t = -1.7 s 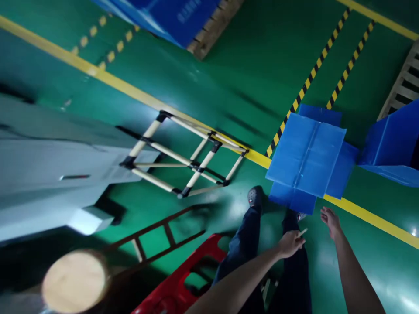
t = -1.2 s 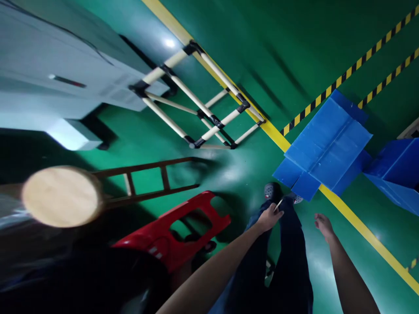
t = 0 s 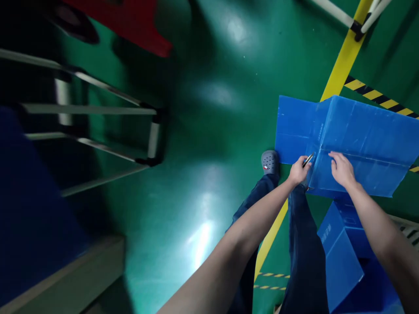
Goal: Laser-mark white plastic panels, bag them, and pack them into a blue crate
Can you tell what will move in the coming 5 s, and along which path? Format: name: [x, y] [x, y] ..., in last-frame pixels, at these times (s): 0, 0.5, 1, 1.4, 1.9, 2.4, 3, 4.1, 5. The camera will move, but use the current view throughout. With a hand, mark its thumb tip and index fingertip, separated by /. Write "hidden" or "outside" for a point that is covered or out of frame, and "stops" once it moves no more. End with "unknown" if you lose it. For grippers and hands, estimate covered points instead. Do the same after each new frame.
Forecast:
blue corrugated plastic crate: [354, 147] [352, 142] [352, 141] [351, 140] [355, 153] [355, 153] [367, 160] [366, 162] [368, 159]
small utility knife: [307, 160] [310, 150] [311, 148] [312, 151] [294, 171] [353, 176] [401, 180] [394, 177] [393, 183]
left hand: [310, 163]/[309, 159] [310, 150]/[313, 149] [312, 147]/[315, 150] [310, 157]/[312, 157] [299, 171]/[299, 175] [346, 208]/[334, 207] [402, 172]/[400, 170] [407, 169]/[401, 169] [394, 187]/[389, 182]
right hand: [333, 161]/[328, 154] [324, 136]/[319, 136] [322, 138]/[321, 138] [322, 137]/[321, 138] [312, 160]/[311, 159] unknown

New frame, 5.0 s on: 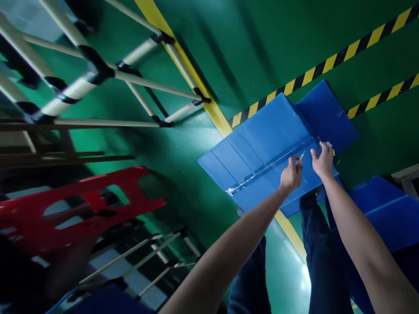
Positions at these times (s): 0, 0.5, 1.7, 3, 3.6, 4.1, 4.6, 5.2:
blue corrugated plastic crate: [275, 153] [269, 154] [267, 155] [266, 161] [255, 177] [258, 176] [259, 177] [261, 166]
small utility knife: [300, 159] [303, 145] [299, 148] [191, 227] [251, 198] [245, 197] [244, 206] hidden
left hand: [301, 163]/[300, 160] [300, 148]/[301, 148] [293, 153]/[296, 152] [196, 229]/[192, 231] [240, 200]/[245, 196] [237, 200]/[242, 197] [235, 207]/[241, 206] [247, 171]/[253, 162]
right hand: [311, 151]/[315, 145] [311, 143]/[313, 142] [312, 144]/[313, 146] [318, 159]/[319, 156] [327, 211]/[334, 208] [322, 197]/[324, 189] [241, 166]/[250, 168] [239, 150]/[246, 142]

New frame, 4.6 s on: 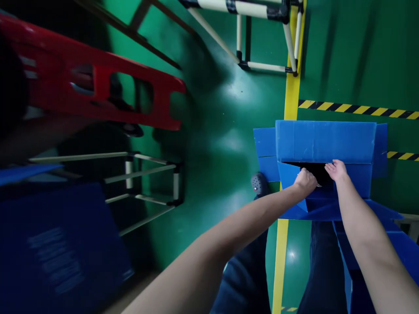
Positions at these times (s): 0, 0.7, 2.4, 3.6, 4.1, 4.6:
blue corrugated plastic crate: [324, 168] [323, 160] [302, 191] [274, 259] [270, 228] [237, 233]
left hand: [313, 182]/[311, 183] [323, 161]/[326, 155] [258, 176]/[256, 172] unknown
right hand: [327, 155]/[326, 159] [336, 146]/[340, 142] [378, 207]/[380, 187] outside/[314, 278] [352, 281]/[325, 245] [332, 311]/[301, 264]

